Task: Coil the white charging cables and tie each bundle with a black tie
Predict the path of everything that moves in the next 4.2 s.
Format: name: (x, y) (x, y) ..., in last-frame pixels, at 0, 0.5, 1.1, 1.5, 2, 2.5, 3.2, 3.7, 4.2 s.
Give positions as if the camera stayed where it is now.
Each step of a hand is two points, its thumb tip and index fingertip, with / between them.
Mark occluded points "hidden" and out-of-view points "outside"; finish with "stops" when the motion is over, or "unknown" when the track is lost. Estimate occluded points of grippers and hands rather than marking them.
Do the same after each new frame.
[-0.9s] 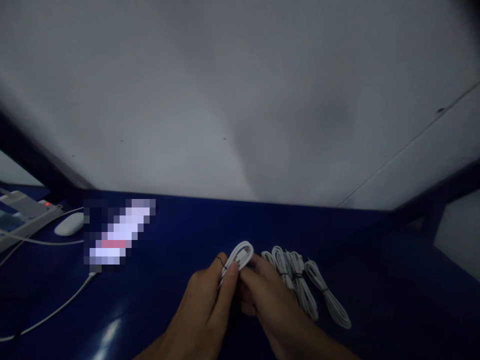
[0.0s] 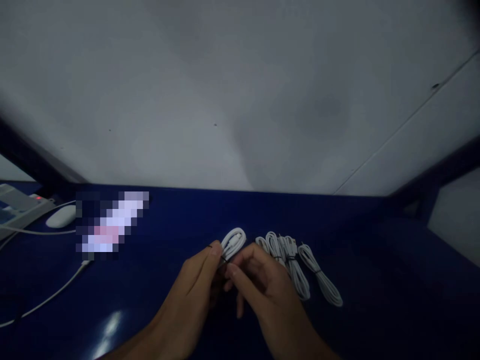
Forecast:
coiled white charging cable: (230, 246) (230, 258) (226, 266) (236, 293) (240, 288) (230, 280) (217, 270) (211, 269) (213, 276)
black twist tie: (221, 255) (228, 262) (219, 274) (221, 294) (239, 276) (231, 263) (228, 262) hidden hidden
left hand: (221, 243)/(224, 276) (216, 257)/(222, 286) (220, 253)/(212, 282) (232, 271)/(216, 320) (240, 280)/(231, 310) (230, 274)/(238, 286) (229, 262)/(231, 281) (239, 260)/(240, 256) (240, 263)/(233, 268)
right hand: (225, 261)/(228, 277) (237, 281)/(240, 290) (221, 285)/(222, 293) (236, 280)/(238, 292) (241, 268)/(244, 282) (242, 263)/(238, 276) (239, 276)/(231, 282) (243, 297)/(223, 294) (237, 310)/(224, 303)

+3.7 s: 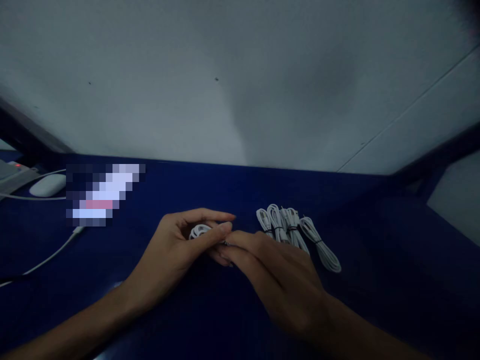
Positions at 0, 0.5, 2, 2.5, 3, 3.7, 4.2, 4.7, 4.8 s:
coiled white charging cable: (206, 233) (208, 240) (229, 231) (227, 227) (228, 206) (223, 227) (223, 233) (227, 221) (232, 220)
left hand: (237, 225)/(238, 222) (238, 228)/(230, 234) (234, 223)/(242, 226) (237, 222)/(242, 221) (234, 228)/(237, 229) (228, 223)/(236, 224) (231, 226)/(239, 230) (231, 231)/(225, 226) (229, 233)/(226, 228)
right hand: (241, 259)/(218, 257) (234, 272)/(220, 267) unknown

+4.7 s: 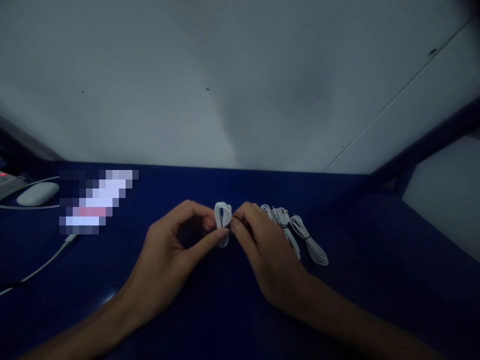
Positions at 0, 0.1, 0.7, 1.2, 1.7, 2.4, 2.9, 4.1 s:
coiled white charging cable: (223, 222) (228, 221) (229, 228) (224, 238) (223, 235) (230, 220) (233, 218) (228, 233)
left hand: (226, 232)/(221, 227) (225, 233)/(222, 228) (219, 232)/(231, 230) (229, 227)/(227, 228) (223, 228)/(236, 232) (225, 234)/(230, 221) (218, 248)/(246, 231) (226, 231)/(231, 219)
right hand: (232, 220)/(236, 240) (231, 220)/(236, 241) (232, 212)/(239, 239) (232, 228)/(241, 247) (230, 229)/(231, 247) (230, 221)/(241, 247) (231, 219)/(252, 244) (237, 226)/(246, 256)

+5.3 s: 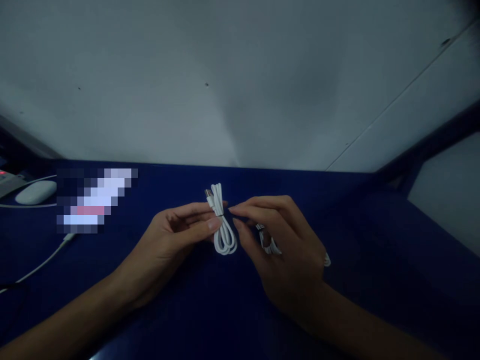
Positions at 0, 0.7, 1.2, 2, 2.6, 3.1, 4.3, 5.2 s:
coiled white charging cable: (221, 220) (222, 227) (222, 223) (221, 223) (219, 221) (211, 210) (222, 225) (232, 223)
black twist tie: (221, 215) (224, 220) (224, 220) (224, 224) (222, 223) (212, 209) (225, 223) (229, 220)
left hand: (222, 222)/(229, 204) (223, 224)/(236, 216) (224, 223)/(232, 210) (226, 231)/(226, 209) (223, 222)/(228, 202) (211, 206)/(213, 194) (229, 229)/(224, 202) (227, 222)/(223, 190)
right hand: (242, 218)/(231, 213) (234, 219)/(225, 223) (233, 217)/(230, 224) (222, 223)/(227, 229) (221, 226)/(230, 234) (219, 224)/(229, 227) (208, 265)/(222, 267) (233, 232)/(251, 263)

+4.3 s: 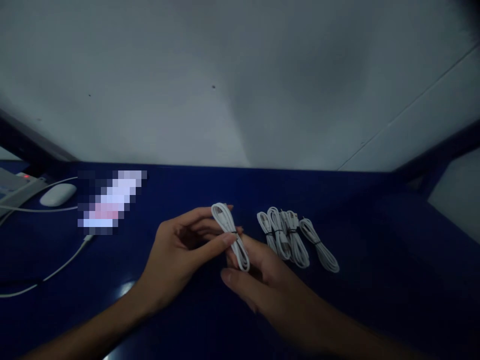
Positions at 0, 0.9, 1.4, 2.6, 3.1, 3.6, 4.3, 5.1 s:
coiled white charging cable: (232, 236) (242, 235) (237, 240) (229, 237) (232, 234) (231, 225) (231, 238) (220, 248)
black twist tie: (235, 234) (239, 232) (236, 237) (233, 237) (235, 235) (228, 223) hidden hidden
left hand: (239, 241)/(234, 212) (237, 234)/(232, 199) (242, 246)/(241, 212) (236, 247)/(232, 231) (241, 251)/(242, 225) (236, 232)/(235, 217) (232, 242)/(232, 246) (232, 238)/(220, 260)
right hand: (219, 274)/(232, 277) (243, 247)/(262, 277) (236, 254)/(263, 281) (235, 238)/(257, 273) (241, 230)/(259, 267) (249, 221)/(247, 241) (241, 227)/(237, 237) (230, 257)/(232, 256)

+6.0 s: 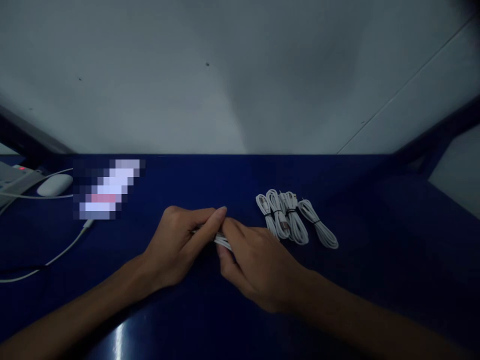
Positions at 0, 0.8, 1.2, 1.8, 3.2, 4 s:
coiled white charging cable: (220, 240) (229, 221) (228, 229) (229, 231) (226, 221) (229, 229)
left hand: (225, 215)/(205, 248) (224, 198)/(233, 207) (224, 199)/(239, 203) (222, 202)/(236, 197) (225, 199)/(231, 191) (214, 192)/(225, 187)
right hand: (216, 245)/(213, 245) (228, 205)/(224, 248) (217, 214)/(203, 231) (215, 218)/(210, 225) (218, 218)/(216, 202) (215, 218)/(216, 201)

